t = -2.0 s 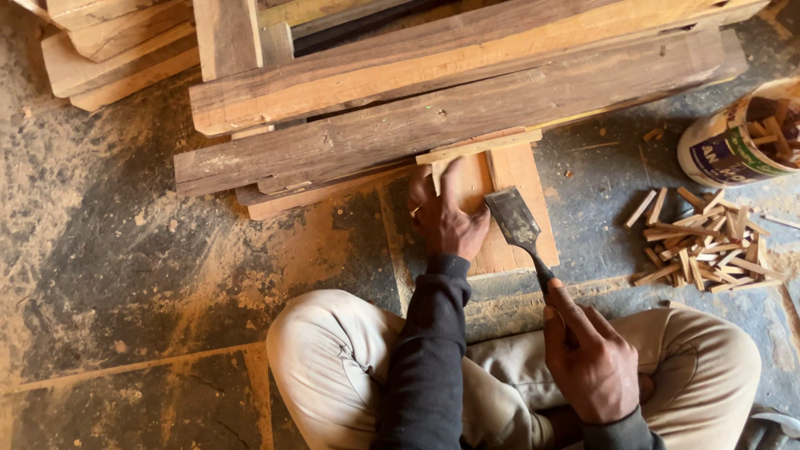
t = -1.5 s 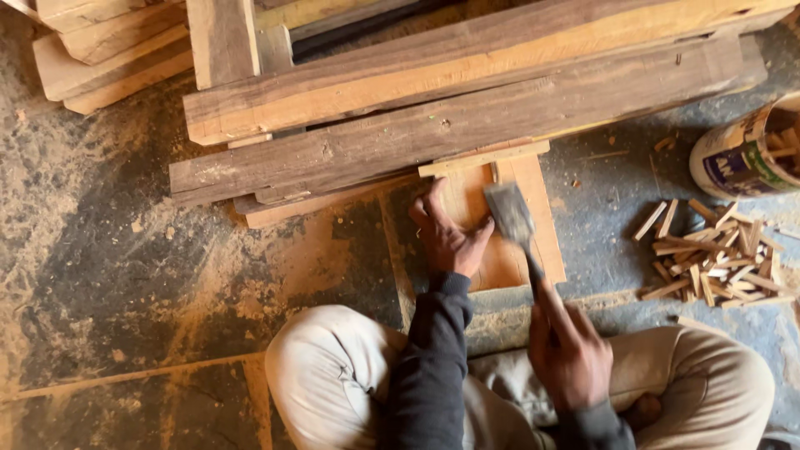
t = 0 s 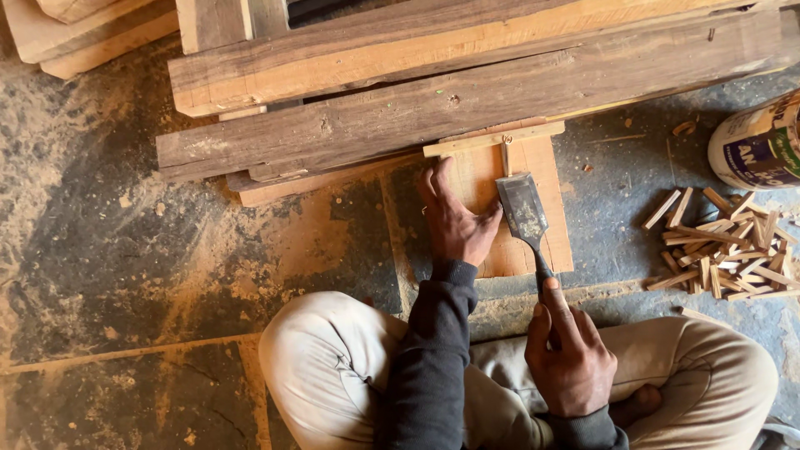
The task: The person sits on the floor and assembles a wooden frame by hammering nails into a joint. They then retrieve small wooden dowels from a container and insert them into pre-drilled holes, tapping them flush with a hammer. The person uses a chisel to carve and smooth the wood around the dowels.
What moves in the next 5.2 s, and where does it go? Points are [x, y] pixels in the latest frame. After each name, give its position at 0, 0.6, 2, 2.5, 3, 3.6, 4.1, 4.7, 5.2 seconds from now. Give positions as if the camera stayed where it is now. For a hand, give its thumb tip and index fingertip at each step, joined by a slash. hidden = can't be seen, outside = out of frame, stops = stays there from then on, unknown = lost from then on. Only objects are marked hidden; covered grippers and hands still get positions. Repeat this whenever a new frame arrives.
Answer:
wide steel chisel: [536, 249] [526, 217] [643, 232] [644, 232] [630, 233] [574, 219] [570, 217] [590, 218] [588, 218]
small wooden dowel: [506, 157] hidden [505, 182] stops
small wooden dowel: hidden hidden hidden hidden hidden hidden [748, 216] [498, 170] [495, 160]
left hand: [504, 197]/[446, 158] [503, 197]/[445, 155] [489, 184]/[494, 184] [490, 182]/[490, 179] [488, 188]/[482, 170] [730, 243]/[754, 232] [739, 240]/[772, 234] [499, 200]/[496, 195] [505, 201]/[506, 171]
right hand: [542, 304]/[550, 273] [523, 270]/[536, 236] [638, 283]/[626, 264] [638, 283]/[628, 264] [610, 286]/[618, 256] [559, 275]/[584, 245] [560, 289]/[577, 263] [569, 277]/[608, 248] [569, 278]/[607, 247]

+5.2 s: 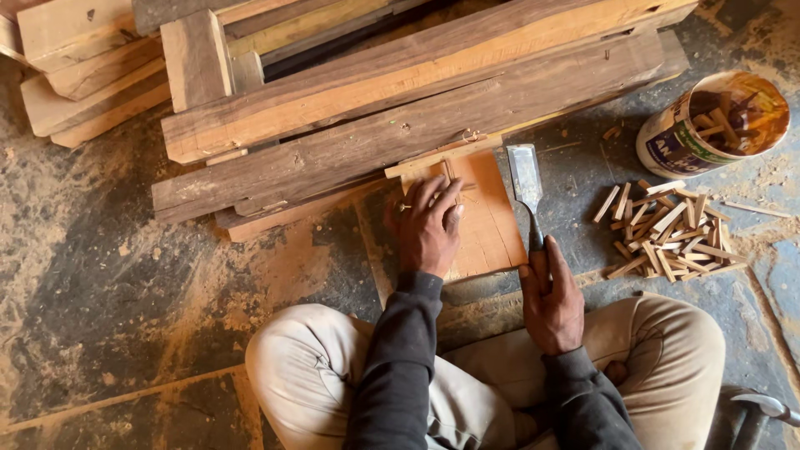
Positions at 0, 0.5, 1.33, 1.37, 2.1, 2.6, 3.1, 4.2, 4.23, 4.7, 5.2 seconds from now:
wide steel chisel: [532, 214] [532, 213] [531, 248] [527, 252] [496, 263] [496, 262] [493, 255] [507, 253] [506, 254] [495, 256] [489, 247]
small wooden dowel: [460, 189] [451, 200] [461, 199] [461, 198] [464, 197] [464, 198] [445, 204] stops
left hand: [461, 208]/[457, 181] [457, 203]/[461, 185] [468, 212]/[457, 184] [468, 212]/[457, 183] [465, 222]/[460, 184] [461, 222]/[459, 184] [466, 207]/[392, 178] [469, 204]/[394, 181] stops
right hand: [525, 269]/[553, 237] [525, 270]/[553, 238] [541, 312]/[561, 272] [539, 316]/[556, 276] [510, 321]/[516, 288] [511, 320]/[515, 285] [505, 313]/[509, 278] [525, 310]/[536, 279] [522, 311]/[533, 280] [510, 312]/[520, 283] [501, 298]/[509, 270]

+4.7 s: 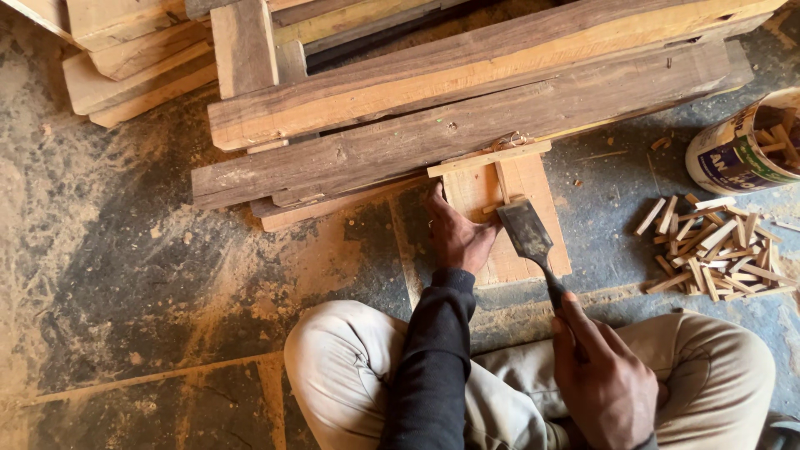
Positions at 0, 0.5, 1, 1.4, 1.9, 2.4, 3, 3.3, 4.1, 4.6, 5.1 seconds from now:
wide steel chisel: [544, 265] [536, 255] [533, 248] [532, 250] [527, 228] [590, 228] [584, 232] [576, 243] [539, 267] [530, 249] [535, 265]
small wooden dowel: [495, 206] [495, 206] [495, 206] [495, 206] [495, 206] [512, 201] stops
left hand: [510, 212]/[434, 182] [507, 216]/[435, 185] [508, 215]/[434, 186] [511, 215]/[434, 188] [512, 212]/[436, 185] [508, 213]/[494, 193] [508, 213]/[492, 194] [509, 215]/[495, 187] [502, 228]/[482, 180] [502, 217]/[446, 180] [490, 228]/[447, 185]
right hand: [558, 324]/[569, 295] [546, 308]/[556, 280] [538, 299]/[547, 266] [537, 302]/[548, 272] [540, 277]/[550, 246] [602, 290]/[610, 263] [595, 293]/[606, 264] [591, 300]/[610, 274] [557, 328]/[564, 297] [537, 298]/[542, 264] [547, 321]/[553, 287]

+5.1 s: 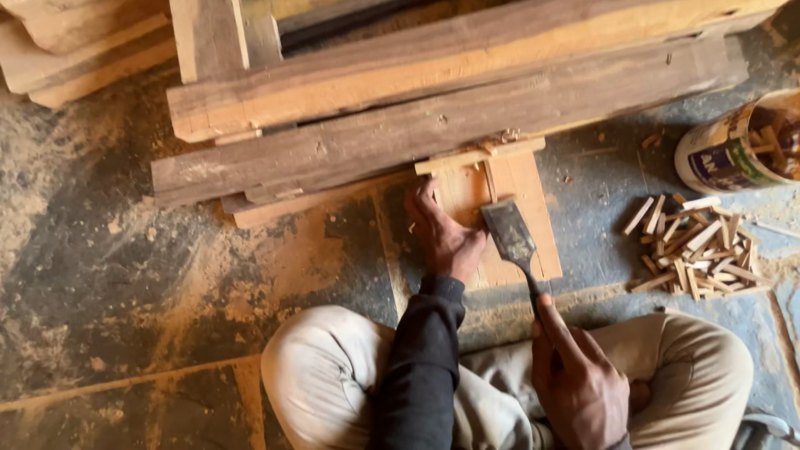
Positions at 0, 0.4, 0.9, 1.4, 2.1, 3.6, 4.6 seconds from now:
wide steel chisel: [526, 270] [525, 265] [521, 255] [511, 241] [620, 248] [534, 272] [506, 228]
left hand: [478, 228]/[434, 182] [494, 216]/[437, 181] [498, 213]/[440, 181] [499, 208]/[440, 178] [497, 210]/[457, 179] [479, 228]/[487, 184] [496, 211]/[439, 181]
right hand: [537, 328]/[544, 294] [531, 323]/[540, 288] [529, 310]/[536, 276] [519, 286]/[523, 252] [604, 308]/[609, 272] [547, 336]/[556, 300] [506, 281]/[519, 247]

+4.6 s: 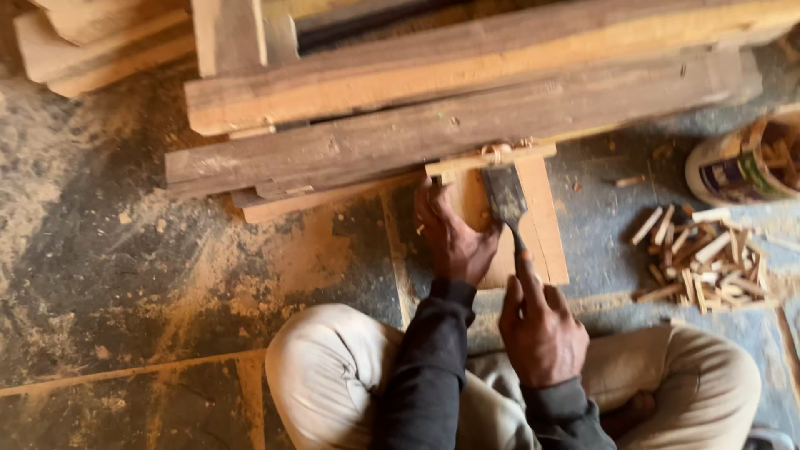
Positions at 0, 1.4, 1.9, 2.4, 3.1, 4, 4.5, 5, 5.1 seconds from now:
wide steel chisel: [515, 231] [554, 277] [529, 277] [519, 245] [566, 238] [550, 277] [529, 274] [511, 233] [511, 229]
left hand: [504, 214]/[449, 182] [500, 221]/[496, 187] [484, 232]/[498, 193] [499, 221]/[502, 204] [502, 215]/[485, 200] [498, 219]/[495, 188] [482, 227]/[500, 202] [491, 218]/[499, 196] [488, 216]/[497, 193]
right hand: [513, 284]/[527, 251] [570, 339]/[587, 313] [537, 336]/[547, 303] [525, 300]/[529, 266] [567, 299]/[581, 266] [563, 338]/[580, 309] [537, 333]/[549, 299] [515, 287]/[523, 253] [514, 287]/[523, 254]

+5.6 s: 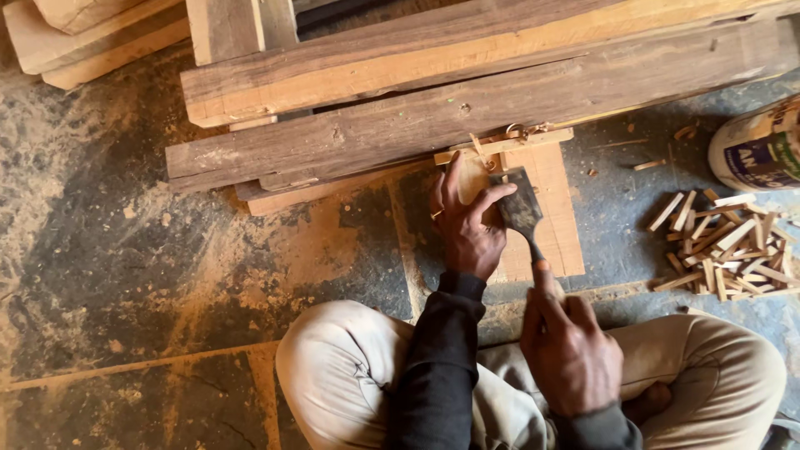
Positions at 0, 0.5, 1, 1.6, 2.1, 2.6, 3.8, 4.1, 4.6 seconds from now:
wide steel chisel: [530, 239] [558, 234] [577, 265] [545, 267] [531, 251] [525, 230] [552, 273] [545, 271] [523, 227]
left hand: [501, 209]/[509, 186] [514, 204]/[501, 197] [513, 201]/[500, 206] [494, 221]/[509, 179] [502, 211]/[511, 191] [499, 212]/[510, 183] [499, 211]/[508, 176] [503, 216]/[507, 175] [500, 209]/[510, 190]
right hand: [530, 294]/[541, 260] [566, 290]/[584, 262] [587, 323]/[609, 294] [558, 328]/[571, 297] [535, 310]/[545, 271] [528, 282]/[538, 247] [563, 334]/[580, 300] [557, 329]/[571, 295] [525, 283]/[536, 244]

